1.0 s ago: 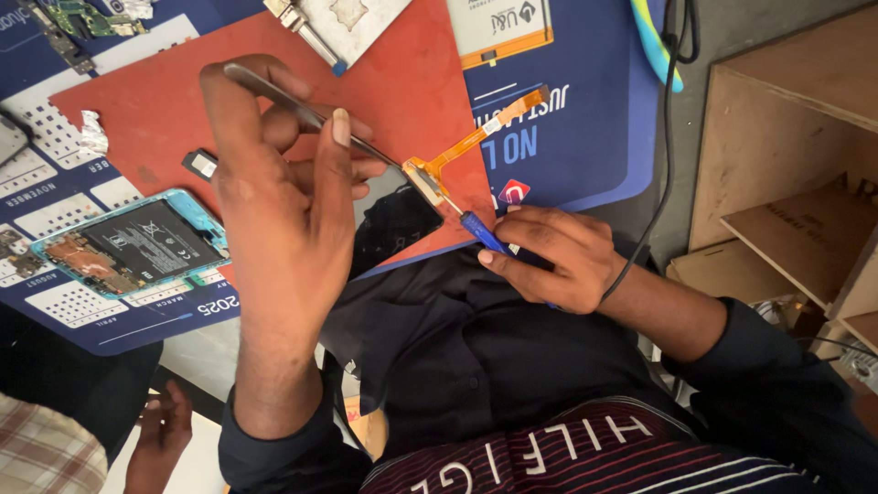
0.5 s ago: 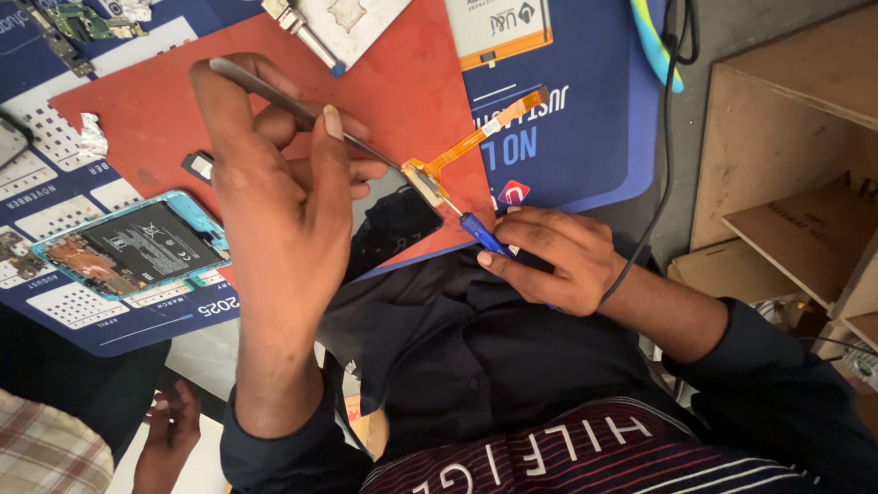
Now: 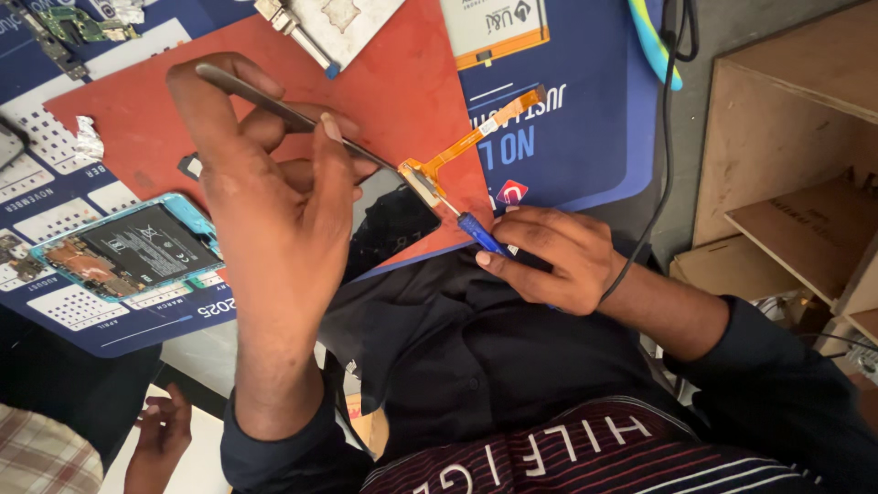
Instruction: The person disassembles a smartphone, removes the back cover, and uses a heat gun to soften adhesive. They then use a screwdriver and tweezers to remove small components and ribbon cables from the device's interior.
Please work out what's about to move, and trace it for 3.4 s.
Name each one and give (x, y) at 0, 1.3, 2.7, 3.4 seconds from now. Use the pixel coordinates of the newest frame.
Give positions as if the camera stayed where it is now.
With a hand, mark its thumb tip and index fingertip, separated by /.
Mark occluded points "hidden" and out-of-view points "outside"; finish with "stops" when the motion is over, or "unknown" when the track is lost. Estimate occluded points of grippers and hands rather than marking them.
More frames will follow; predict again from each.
left hand: (322, 125)/(261, 86) (319, 107)/(261, 64) (315, 115)/(253, 80) (325, 125)/(263, 83)

